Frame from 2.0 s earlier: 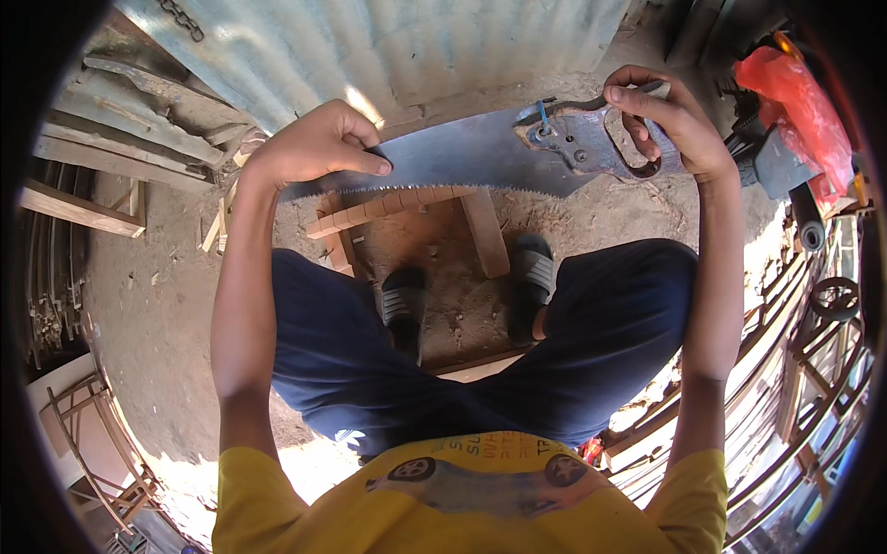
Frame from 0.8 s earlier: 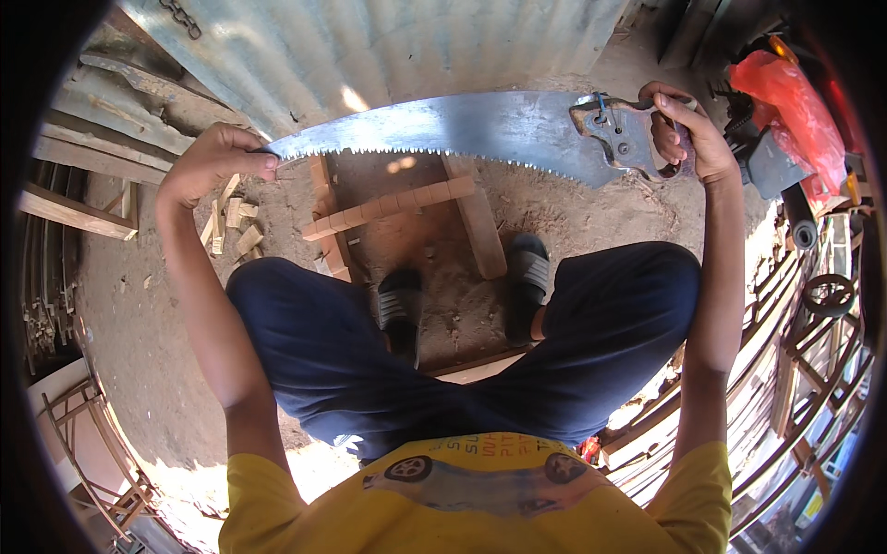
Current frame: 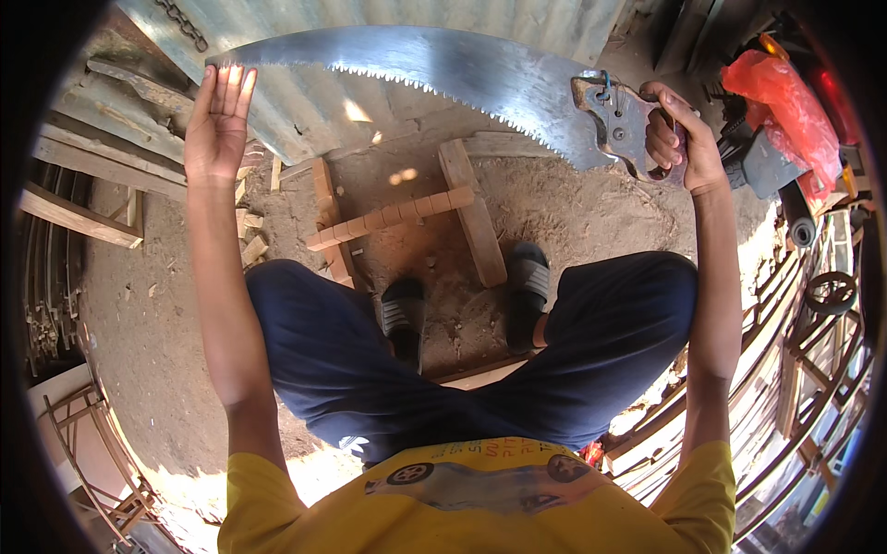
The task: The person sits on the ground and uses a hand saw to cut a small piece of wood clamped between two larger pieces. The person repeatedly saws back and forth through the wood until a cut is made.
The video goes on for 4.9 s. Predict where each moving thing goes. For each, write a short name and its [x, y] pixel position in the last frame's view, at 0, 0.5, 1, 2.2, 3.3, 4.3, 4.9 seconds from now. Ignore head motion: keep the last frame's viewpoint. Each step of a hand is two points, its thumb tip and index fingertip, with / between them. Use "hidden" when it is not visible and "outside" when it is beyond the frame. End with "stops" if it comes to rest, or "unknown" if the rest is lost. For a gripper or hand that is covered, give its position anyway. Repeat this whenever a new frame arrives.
curved hand saw: [478, 73] [473, 71] [464, 65] [471, 52] [467, 216] [459, 226] [474, 249]
left hand: [209, 77]/[218, 70] [212, 70]/[219, 68] [299, 49]/[308, 45] outside [420, 239]/[409, 228] [434, 208]/[429, 189] [432, 208]/[426, 193]
right hand: [665, 93]/[642, 95] [662, 90]/[640, 88] [657, 84]/[634, 82] [674, 91]/[652, 89] [504, 269]/[523, 258] [474, 286]/[487, 253] [481, 322]/[492, 313]

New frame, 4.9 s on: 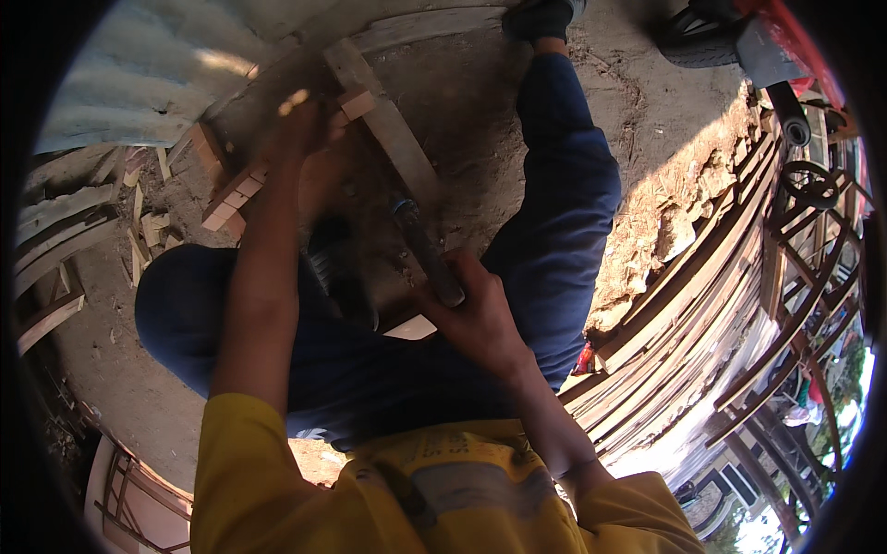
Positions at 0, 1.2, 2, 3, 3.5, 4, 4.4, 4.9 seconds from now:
curved hand saw: [385, 183] [418, 222] [412, 221] [413, 212] [430, 239] [431, 249] [418, 234] [423, 247]
right hand: [419, 281]/[432, 263] [465, 320]/[470, 317] [453, 317]/[461, 319] [454, 316]/[457, 312] [481, 364]/[480, 340] [477, 364]/[474, 331] [461, 355]/[459, 323] [471, 387]/[472, 344]

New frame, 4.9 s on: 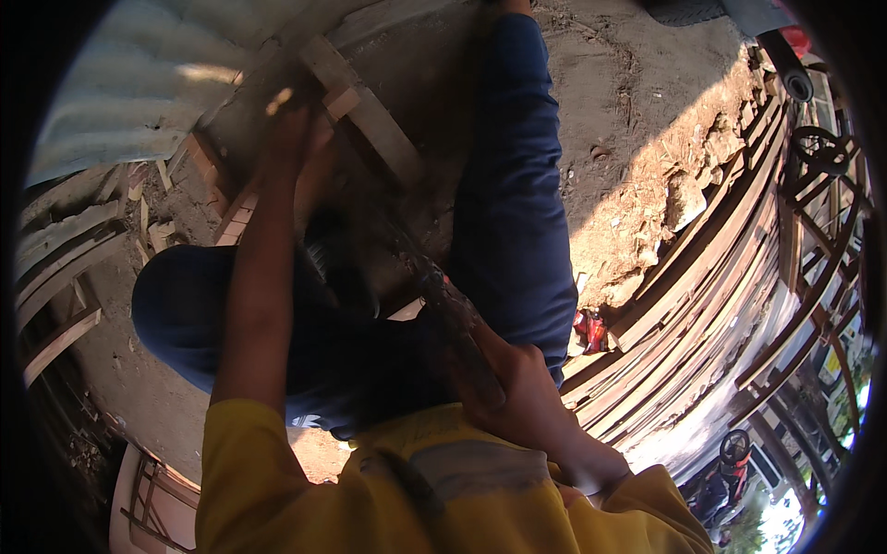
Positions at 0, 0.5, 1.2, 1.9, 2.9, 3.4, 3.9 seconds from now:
curved hand saw: [391, 224] [417, 243] [424, 244] [400, 210] [380, 204] [439, 251] [436, 204]
left hand: [315, 128]/[309, 111] [329, 129]/[313, 113] [329, 130]/[314, 113] [329, 130]/[315, 106] [330, 129]/[317, 111] [340, 126]/[324, 114] [332, 127]/[319, 117]
right hand: [450, 367]/[450, 321] [466, 349]/[471, 339] [473, 360]/[473, 343] [444, 301]/[452, 301] [428, 295]/[433, 293] [507, 381]/[510, 372] [557, 356]/[556, 353]

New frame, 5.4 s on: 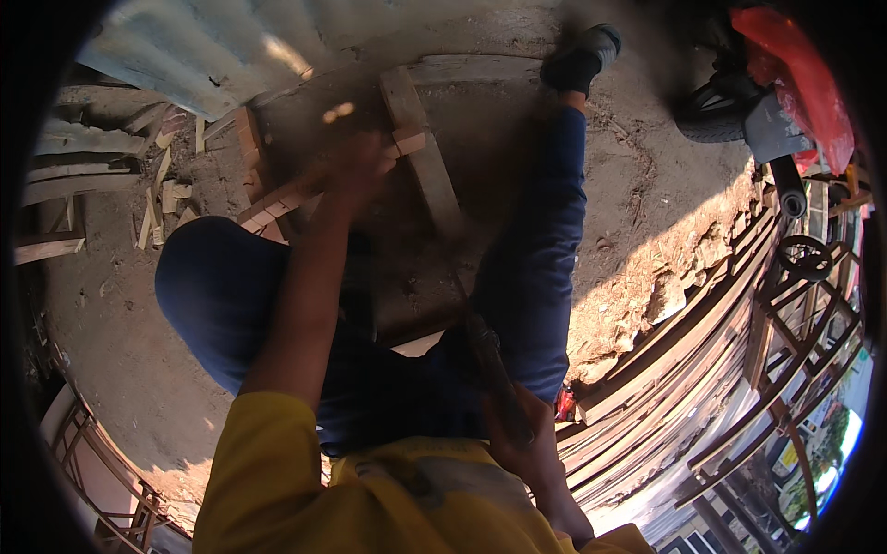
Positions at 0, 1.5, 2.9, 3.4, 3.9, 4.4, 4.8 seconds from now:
curved hand saw: [460, 288] [433, 277] [432, 250] [448, 272] [463, 302] [450, 272] [444, 306]
left hand: [388, 161]/[374, 147] [365, 161]/[359, 149] [372, 163]/[359, 146] [376, 164]/[358, 148] [373, 164]/[359, 146] [376, 169]/[356, 150] [369, 165]/[355, 151]
right hand: [482, 398]/[484, 390] [458, 375]/[456, 360] [455, 353]/[456, 338] [472, 374]/[475, 370] [487, 396]/[488, 396] [476, 368]/[476, 359] [466, 408]/[471, 405]

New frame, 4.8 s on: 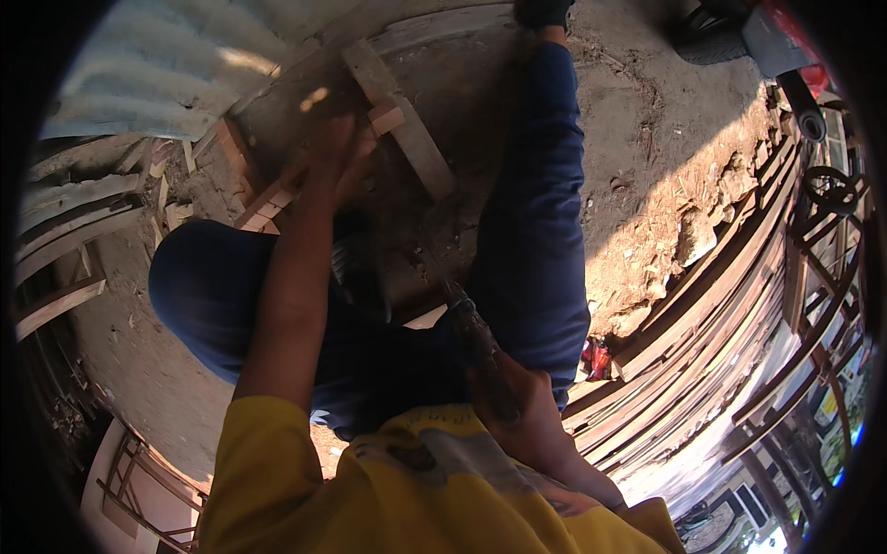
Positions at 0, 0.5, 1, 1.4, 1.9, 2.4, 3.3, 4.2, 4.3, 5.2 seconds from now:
curved hand saw: [441, 270] [459, 231] [419, 167] [381, 120] [401, 144] [415, 187] [399, 159] [448, 225] [425, 202] [475, 231]
left hand: [366, 138]/[350, 128] [372, 137]/[351, 108] [367, 130]/[349, 113] [369, 126]/[349, 113] [374, 126]/[356, 120] [369, 127]/[347, 119] [370, 132]/[353, 123] [370, 131]/[351, 119] stops
right hand: [472, 380]/[479, 376] [500, 315]/[515, 329] [452, 244]/[461, 249] [419, 182]/[424, 180] [432, 215]/[440, 221] [437, 257]/[447, 262] [422, 228]/[430, 233] [487, 329]/[489, 318] [471, 304]/[468, 294] [548, 349]/[551, 351]

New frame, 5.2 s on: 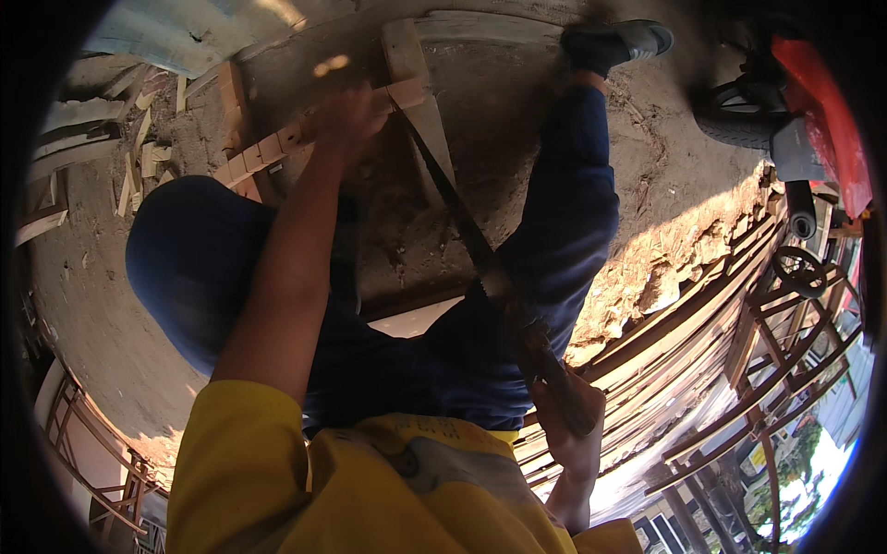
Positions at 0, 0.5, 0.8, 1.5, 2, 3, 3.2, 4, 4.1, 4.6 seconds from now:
curved hand saw: [482, 260] [481, 257] [455, 261] [461, 262] [432, 212] [444, 244] [468, 253] [431, 210] [446, 236] [431, 200]
left hand: [379, 113]/[363, 96] [382, 111]/[364, 93] [382, 116]/[363, 97] [374, 113]/[360, 95] [377, 116]/[364, 95] [365, 78]/[348, 94] [369, 82]/[352, 98] [365, 88]/[353, 100] stops
right hand: [532, 387]/[532, 387] [512, 375]/[514, 369] [483, 378]/[488, 379] [478, 360]/[482, 360] [445, 307]/[448, 306] [451, 354]/[459, 360] [480, 392]/[483, 392] [451, 321]/[453, 315] [470, 346]/[470, 339] [455, 296]/[451, 284]

